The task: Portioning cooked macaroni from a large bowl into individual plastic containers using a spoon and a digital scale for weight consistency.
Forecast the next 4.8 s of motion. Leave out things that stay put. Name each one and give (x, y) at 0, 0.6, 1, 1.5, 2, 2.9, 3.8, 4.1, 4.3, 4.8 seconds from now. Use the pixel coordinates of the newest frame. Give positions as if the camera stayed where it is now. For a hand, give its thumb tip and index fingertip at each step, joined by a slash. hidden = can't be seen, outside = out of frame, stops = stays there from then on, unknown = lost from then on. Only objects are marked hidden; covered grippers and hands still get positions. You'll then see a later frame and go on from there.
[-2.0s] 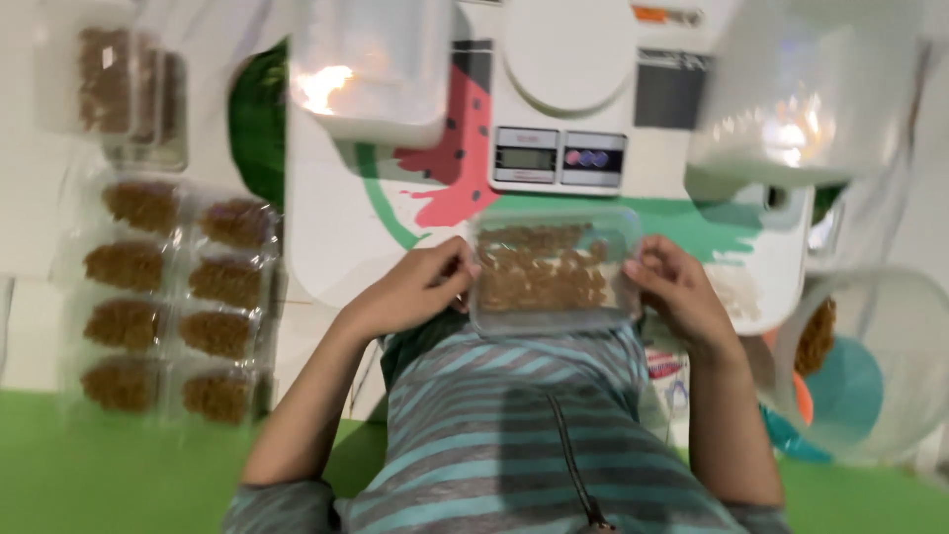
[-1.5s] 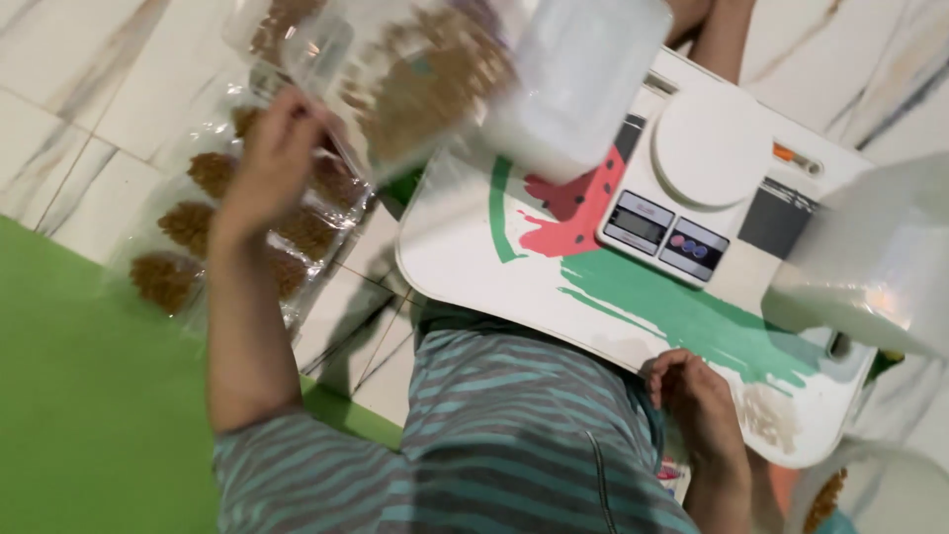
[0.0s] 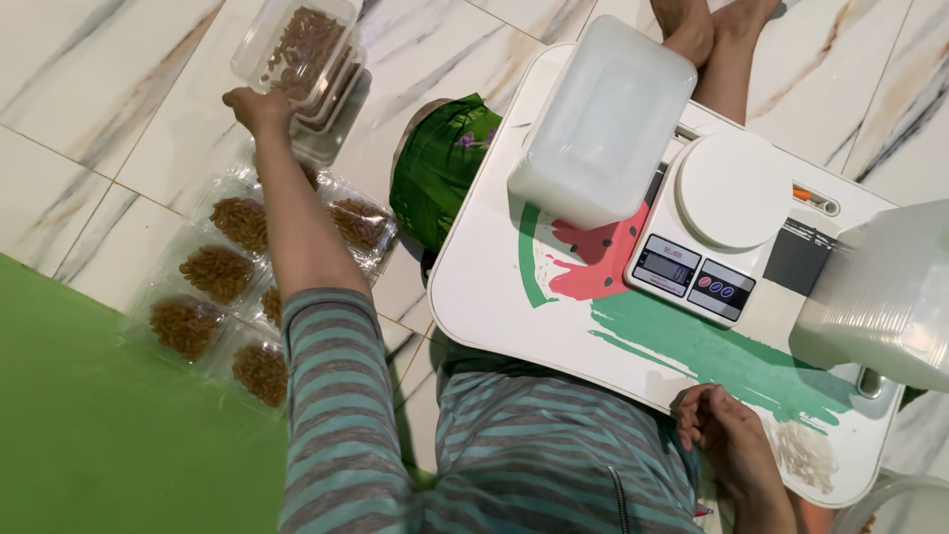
clear rectangular plastic container: (904, 294) (904, 294) (935, 297) (943, 304) (781, 205) (771, 201) (776, 194) (749, 186) (759, 186) (769, 180)
orange plastic spoon: outside outside outside outside outside outside (808, 523) stops
left hand: (273, 93)/(251, 90) (376, 70)/(344, 45) (633, 239)/(644, 216) (707, 234)/(718, 213) (698, 242)/(685, 161) (685, 229)/(698, 171) (730, 171)/(730, 163) (711, 161)/(707, 152) (712, 164)/(710, 158) outside
right hand: (718, 385)/(685, 404) (886, 406)/(913, 388) (889, 389)/(890, 352) outside (870, 292)/(846, 291) (850, 369)/(895, 352) outside outside outside outside

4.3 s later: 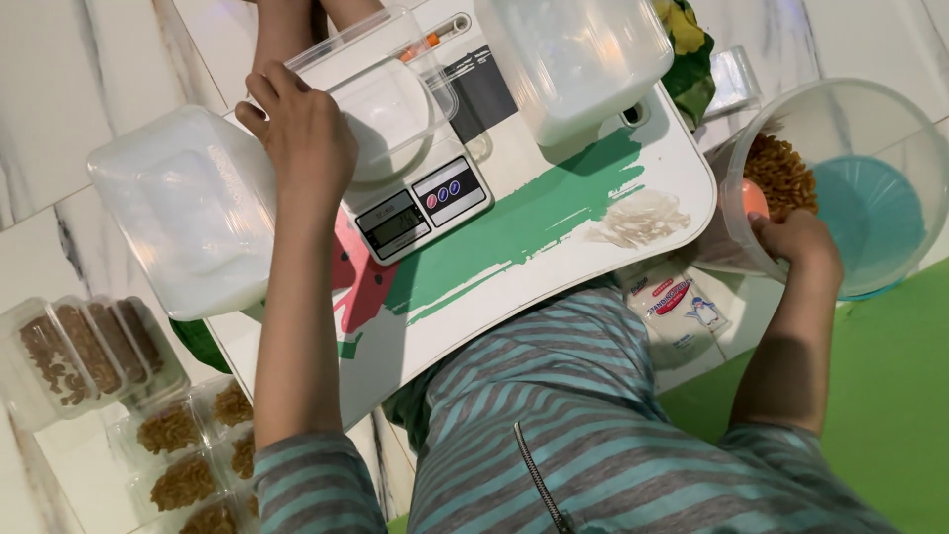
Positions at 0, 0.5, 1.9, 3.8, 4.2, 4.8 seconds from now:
orange plastic spoon: (756, 205) (761, 209) (762, 205) hidden (414, 16) (405, 56)
left hand: (318, 121)/(312, 120) (48, 12)/(60, 14) (277, 292)/(261, 287) (275, 287)/(261, 282) stops
right hand: (757, 221)/(764, 242) (766, 223)/(771, 245) (771, 209)/(758, 201) unknown

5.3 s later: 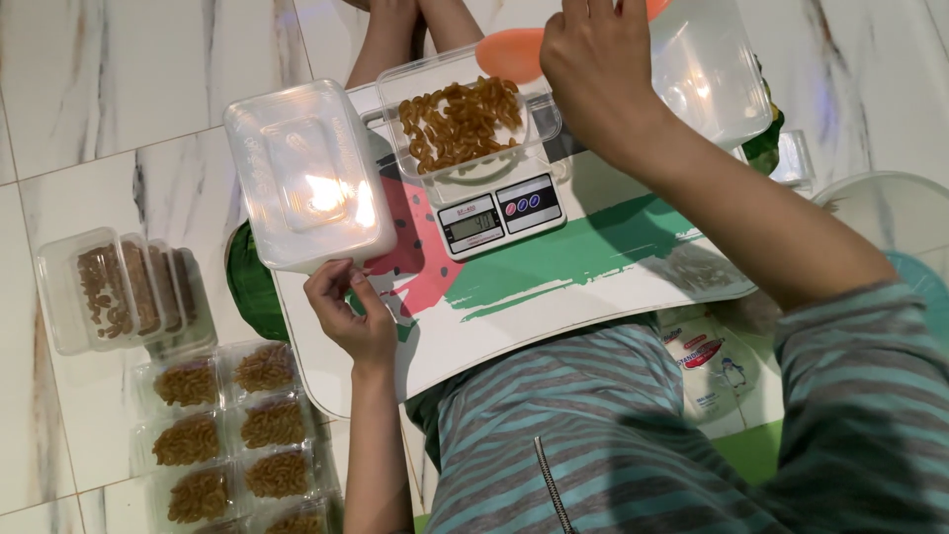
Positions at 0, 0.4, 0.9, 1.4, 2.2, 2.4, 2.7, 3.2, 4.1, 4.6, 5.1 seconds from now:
orange plastic spoon: (526, 52) (635, 39) (754, 208) (804, 280) (784, 273) (796, 271) (787, 268) (829, 256) (824, 102) (509, 68) (510, 64)
left hand: (356, 273)/(344, 263) (351, 270)/(339, 259) (347, 268)/(341, 261) (345, 277)/(333, 271) (358, 279)/(354, 272) (357, 278)/(354, 271) (359, 278)/(357, 272) (362, 277)/(358, 271) (341, 270)/(331, 261) (338, 268)/(328, 260) (334, 265)/(323, 259)
right hand: (583, 51)/(574, 44) (702, 55)/(695, 36) (919, 242)/(928, 238) (825, 309)/(833, 316) (811, 296)/(799, 291) (828, 297)/(820, 291) (825, 300)/(809, 290) (864, 293)/(848, 283) (904, 135)/(900, 107) (566, 82)/(563, 60) (571, 66)/(556, 43)

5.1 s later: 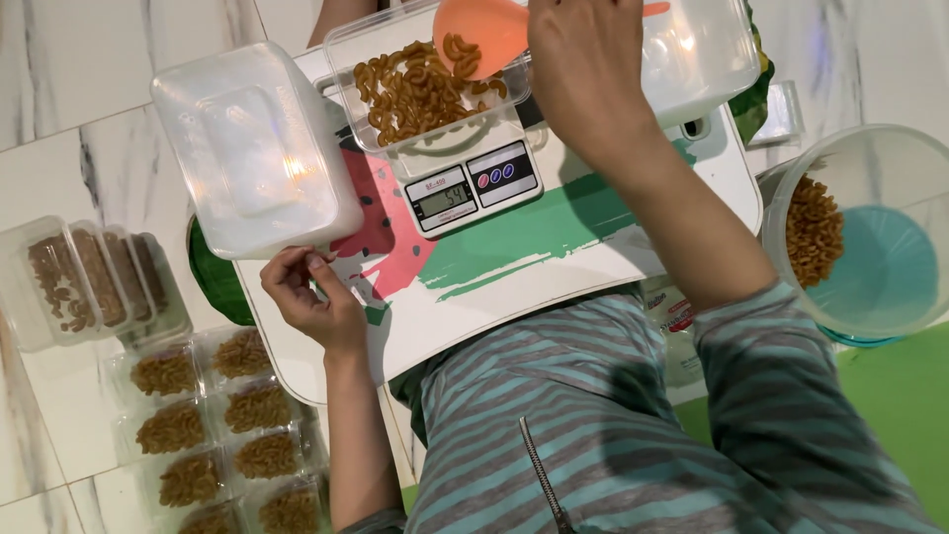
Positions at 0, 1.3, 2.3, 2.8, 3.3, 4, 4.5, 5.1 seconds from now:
clear rectangular plastic container: (426, 77) (426, 77) (426, 77) (426, 77) (426, 77) (429, 81) (434, 88) (515, 291)
clear plastic lid: (245, 145) (245, 145) (241, 157) (254, 144) (580, 294) (427, 64) (430, 74) (513, 290)
orange plastic spoon: (492, 30) (486, 35) (869, 225) (816, 252) stops
left hand: (313, 258)/(301, 252) (310, 256)/(300, 249) (316, 242)/(321, 231) (304, 234)/(312, 236) (479, 337)/(479, 343) (345, 105)/(327, 75) (341, 106)/(313, 70) (441, 324)/(435, 316)
right hand: (560, 30)/(543, 4) (557, 36)/(541, 22) (889, 267)/(897, 269) (898, 251)/(903, 264) (670, 209)/(634, 154) (502, 61)/(514, 39) (522, 51)/(513, 46) (587, 268)/(583, 245)

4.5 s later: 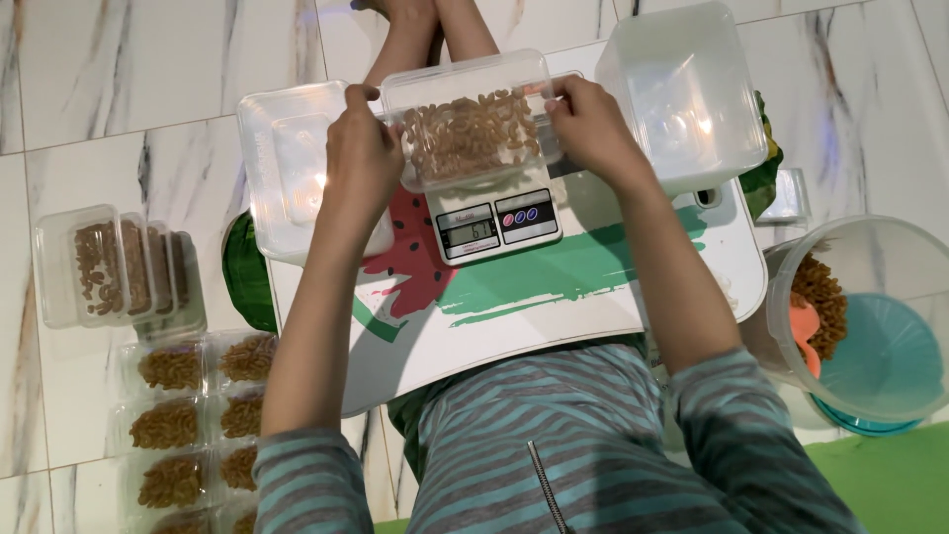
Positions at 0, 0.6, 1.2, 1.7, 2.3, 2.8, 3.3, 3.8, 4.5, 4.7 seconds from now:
clear rectangular plastic container: (472, 126) (521, 320) (524, 316) (525, 324) (77, 259) (63, 273) (58, 273) (61, 278) stops
clear plastic lid: (470, 114) (519, 319) (522, 314) (511, 330) (60, 264) (53, 274) (48, 273) (52, 278) (57, 268) (61, 272)
left hand: (391, 129)/(373, 96) (450, 340)/(444, 332) (454, 341)/(449, 336) (437, 356)/(442, 370) (8, 333)/(51, 341) (34, 317)/(71, 313) (51, 319)/(68, 318) (63, 326)/(73, 324) (95, 283)/(12, 315) (111, 283)/(14, 314)
right hand: (557, 105)/(549, 99) (594, 304)/(592, 283) (594, 304)/(593, 285) (603, 297)/(593, 284) (612, 280)/(595, 286) (617, 263)/(600, 276) (627, 264)/(609, 277) (633, 264)/(615, 278) (630, 264)/(612, 278) (625, 263)/(608, 278)

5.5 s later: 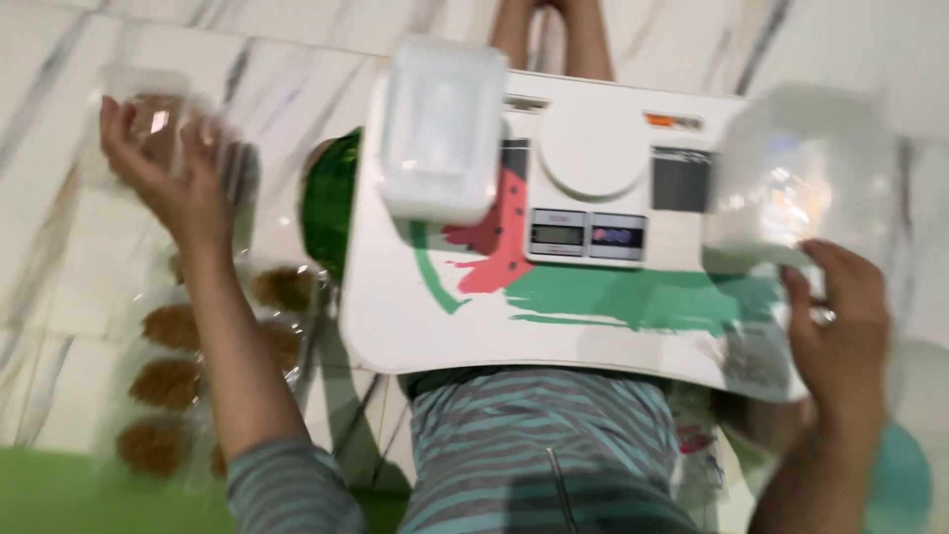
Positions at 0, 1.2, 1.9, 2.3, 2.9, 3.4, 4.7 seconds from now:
orange plastic spoon: hidden (869, 437) (833, 424) (822, 421) (850, 435) (816, 416) (876, 430)
clear rectangular plastic container: (808, 171) (599, 129) (605, 127) (598, 97) (613, 107) (627, 108) (627, 108)
left hand: (195, 127)/(113, 103) (568, 189)/(556, 125) (568, 186)/(561, 148) (577, 164)/(569, 146) (570, 164)/(563, 121) (546, 172)/(523, 112) (560, 182)/(541, 120)
right hand: (796, 279)/(809, 248) (715, 185)/(699, 176) (883, 347)/(898, 335) (793, 441)/(788, 449) (874, 461)/(878, 468) (823, 423)/(825, 436) (925, 474)/(900, 458)

